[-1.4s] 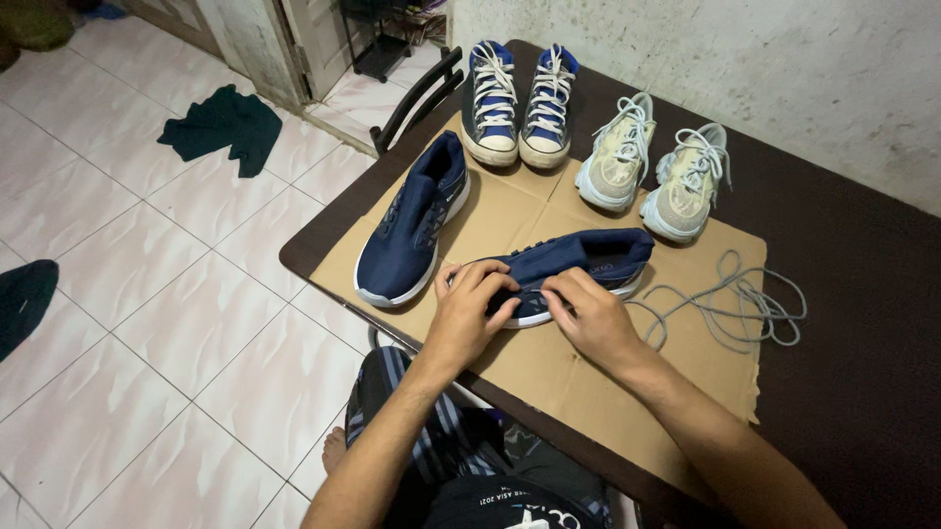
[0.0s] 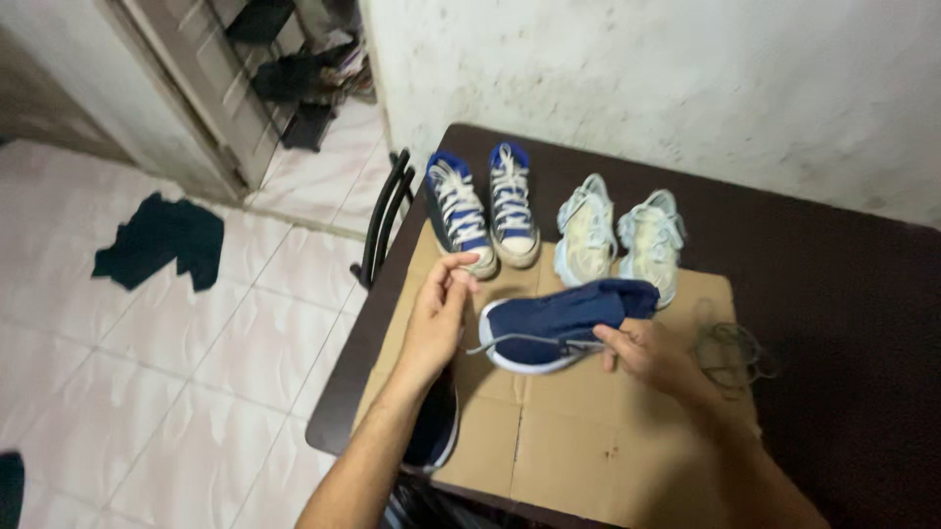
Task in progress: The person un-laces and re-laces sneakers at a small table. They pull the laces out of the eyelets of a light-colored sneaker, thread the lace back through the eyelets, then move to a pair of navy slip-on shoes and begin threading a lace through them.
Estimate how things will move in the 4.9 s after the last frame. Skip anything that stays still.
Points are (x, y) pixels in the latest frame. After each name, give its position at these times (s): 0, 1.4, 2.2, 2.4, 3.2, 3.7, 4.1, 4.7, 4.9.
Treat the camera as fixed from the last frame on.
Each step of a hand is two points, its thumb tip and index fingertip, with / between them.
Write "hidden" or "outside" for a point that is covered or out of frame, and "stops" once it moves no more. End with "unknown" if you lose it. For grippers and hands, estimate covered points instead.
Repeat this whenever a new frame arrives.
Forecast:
navy slip-on shoe: (566, 322) (689, 430) outside outside outside outside (690, 509) (716, 371) (719, 358)
gray shoelace: (532, 342) (592, 270) outside outside (473, 523) (656, 454) (711, 374) (687, 297) (689, 294)
left hand: (473, 285)/(482, 266) (574, 84)/(580, 72) (611, 486)/(613, 474) (605, 487)/(608, 477) (563, 483)/(573, 476) (764, 406)/(761, 421) (770, 260)/(777, 287) (651, 261)/(669, 288) (648, 258)/(654, 265)
right hand: (595, 333)/(606, 363) (692, 462)/(683, 460) outside outside outside outside outside (711, 423)/(713, 425) (718, 406)/(734, 402)

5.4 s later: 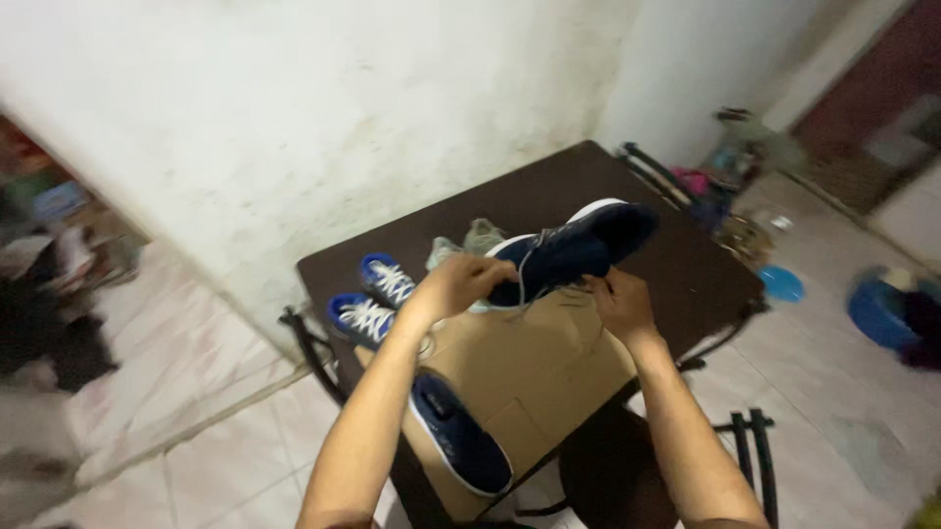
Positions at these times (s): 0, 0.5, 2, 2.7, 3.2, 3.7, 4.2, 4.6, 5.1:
navy slip-on shoe: (566, 253) (462, 273) (489, 336) (486, 352) (518, 356) (530, 368) (530, 368) (530, 368) (545, 365)
gray shoelace: (522, 282) (418, 329) (480, 372) (474, 377) (531, 374) (541, 372) (533, 370) (524, 376) (542, 369)
left hand: (503, 266)/(501, 274) (427, 266)/(424, 268) (440, 342)/(422, 329) (329, 356)/(310, 345) (376, 321)/(378, 311) (391, 330)/(391, 319) (373, 256)/(385, 244) (410, 340)/(399, 337) (528, 374)/(495, 377)
right hand: (589, 275)/(588, 270) (489, 278)/(485, 274) (492, 324)/(482, 322) (497, 326)/(485, 325) (516, 335)/(507, 337) (530, 278)/(494, 277) (455, 221)/(440, 225) (454, 294)/(448, 297) (520, 342)/(495, 339)

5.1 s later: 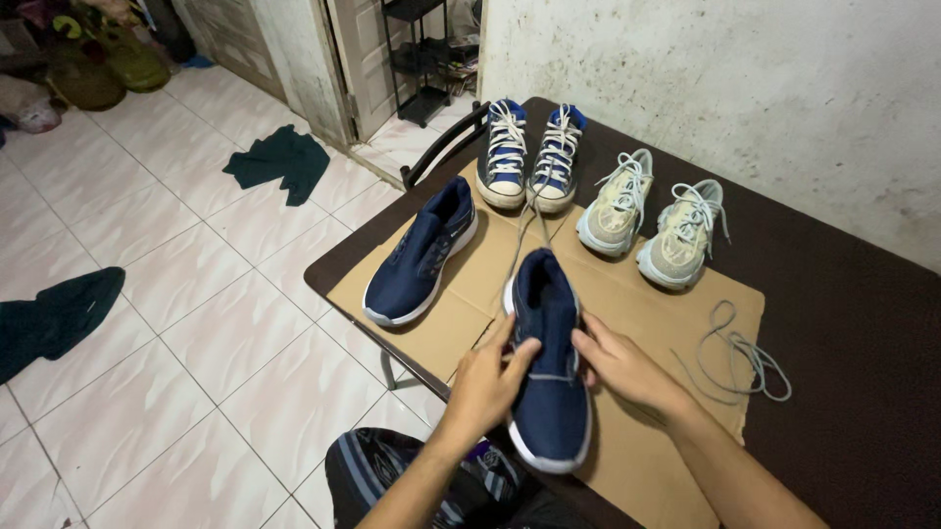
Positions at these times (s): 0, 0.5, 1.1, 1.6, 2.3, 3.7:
navy slip-on shoe: (548, 359) (551, 381) (551, 381) (551, 381) (554, 379) (552, 363)
gray shoelace: (550, 378) (551, 404) (535, 330) (537, 309) (539, 267) (509, 297)
left hand: (530, 350)/(510, 320) (512, 260)/(518, 248) (584, 147)/(589, 129) (526, 233)/(540, 232) (531, 266)/(551, 276) (569, 449)/(528, 392)
right hand: (574, 338)/(565, 315) (568, 265)/(552, 255) (600, 169)/(583, 187) (541, 150)/(532, 160) (534, 84)/(517, 98) (555, 417)/(555, 386)

